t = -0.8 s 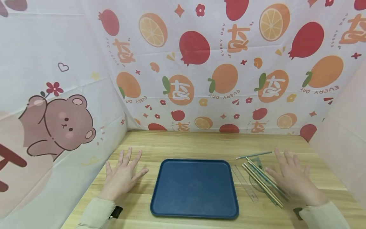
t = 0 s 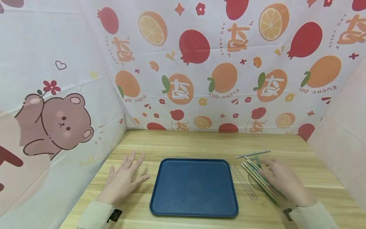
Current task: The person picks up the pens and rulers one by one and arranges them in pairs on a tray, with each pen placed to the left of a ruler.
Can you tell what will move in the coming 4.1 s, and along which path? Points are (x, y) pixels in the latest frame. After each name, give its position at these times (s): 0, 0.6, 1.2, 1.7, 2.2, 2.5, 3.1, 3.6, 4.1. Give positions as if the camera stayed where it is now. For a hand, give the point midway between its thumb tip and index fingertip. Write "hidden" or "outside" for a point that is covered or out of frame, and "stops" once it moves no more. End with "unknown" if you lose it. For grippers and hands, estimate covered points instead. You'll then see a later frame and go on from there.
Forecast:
yellow pencil: (261, 184) (261, 184) (260, 184) (260, 185) (260, 185) (260, 185) (258, 177) (254, 176) (251, 175)
left hand: (138, 166) (141, 183) (143, 188) stops
right hand: (249, 168) (245, 170) (243, 180) (245, 180) (245, 179) (247, 179) (245, 175) (241, 172) (238, 167)

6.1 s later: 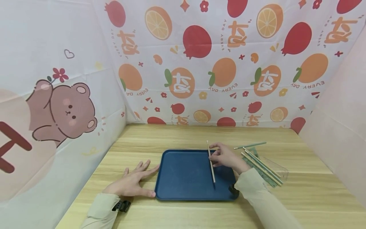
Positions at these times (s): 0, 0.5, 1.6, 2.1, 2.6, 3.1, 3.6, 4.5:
yellow pencil: (211, 162) (204, 164) (185, 169) (179, 170) (173, 172) (169, 173) (164, 176) (164, 175)
right hand: (199, 153) (193, 155) (173, 161) (167, 162) (161, 164) (157, 165) (153, 167) (155, 168)

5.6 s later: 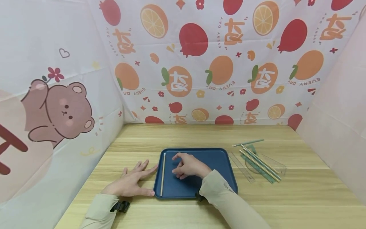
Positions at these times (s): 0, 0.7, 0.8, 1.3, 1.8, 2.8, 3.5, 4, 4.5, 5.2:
right hand: (162, 167) (172, 164) (174, 164) (182, 160) (192, 159) (214, 152) (220, 154) (222, 156) (224, 155) (225, 156)

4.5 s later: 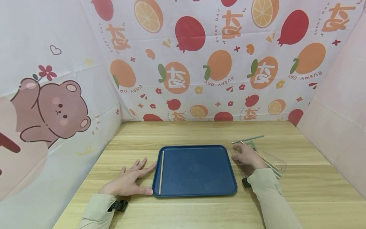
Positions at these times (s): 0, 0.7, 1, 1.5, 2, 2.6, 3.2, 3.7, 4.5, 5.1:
clear straight ruler: (241, 166) (240, 165) (239, 165) (239, 165) (239, 165) (238, 164) (239, 164) (237, 164) (233, 163) (225, 162)
right hand: (223, 152) (224, 153) (224, 153) (224, 154) (224, 153) (224, 152) (226, 150) (225, 148) (221, 145) (216, 144)

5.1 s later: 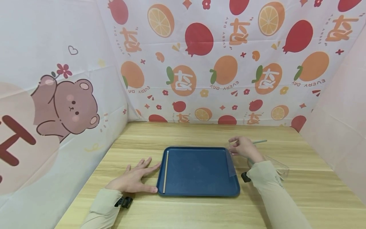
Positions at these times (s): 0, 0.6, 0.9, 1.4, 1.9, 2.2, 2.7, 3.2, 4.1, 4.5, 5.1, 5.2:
clear straight ruler: (230, 162) (226, 162) (224, 161) (220, 162) (215, 162) (212, 162) (207, 164) (199, 164) (187, 167) (181, 169) (175, 170) (174, 171)
right hand: (220, 146) (216, 145) (214, 145) (210, 145) (205, 146) (202, 147) (197, 147) (189, 149) (175, 153) (171, 154) (166, 156) (165, 157)

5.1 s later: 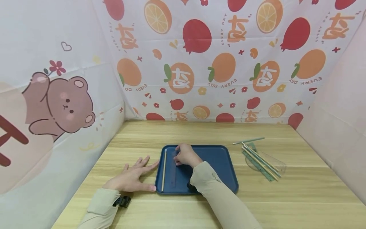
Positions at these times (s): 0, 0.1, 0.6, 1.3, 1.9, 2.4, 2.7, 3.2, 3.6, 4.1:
right hand: (164, 155) (164, 155) (161, 158) (160, 157) (162, 157) (164, 157) (167, 156) (171, 155) (172, 155) (176, 155)

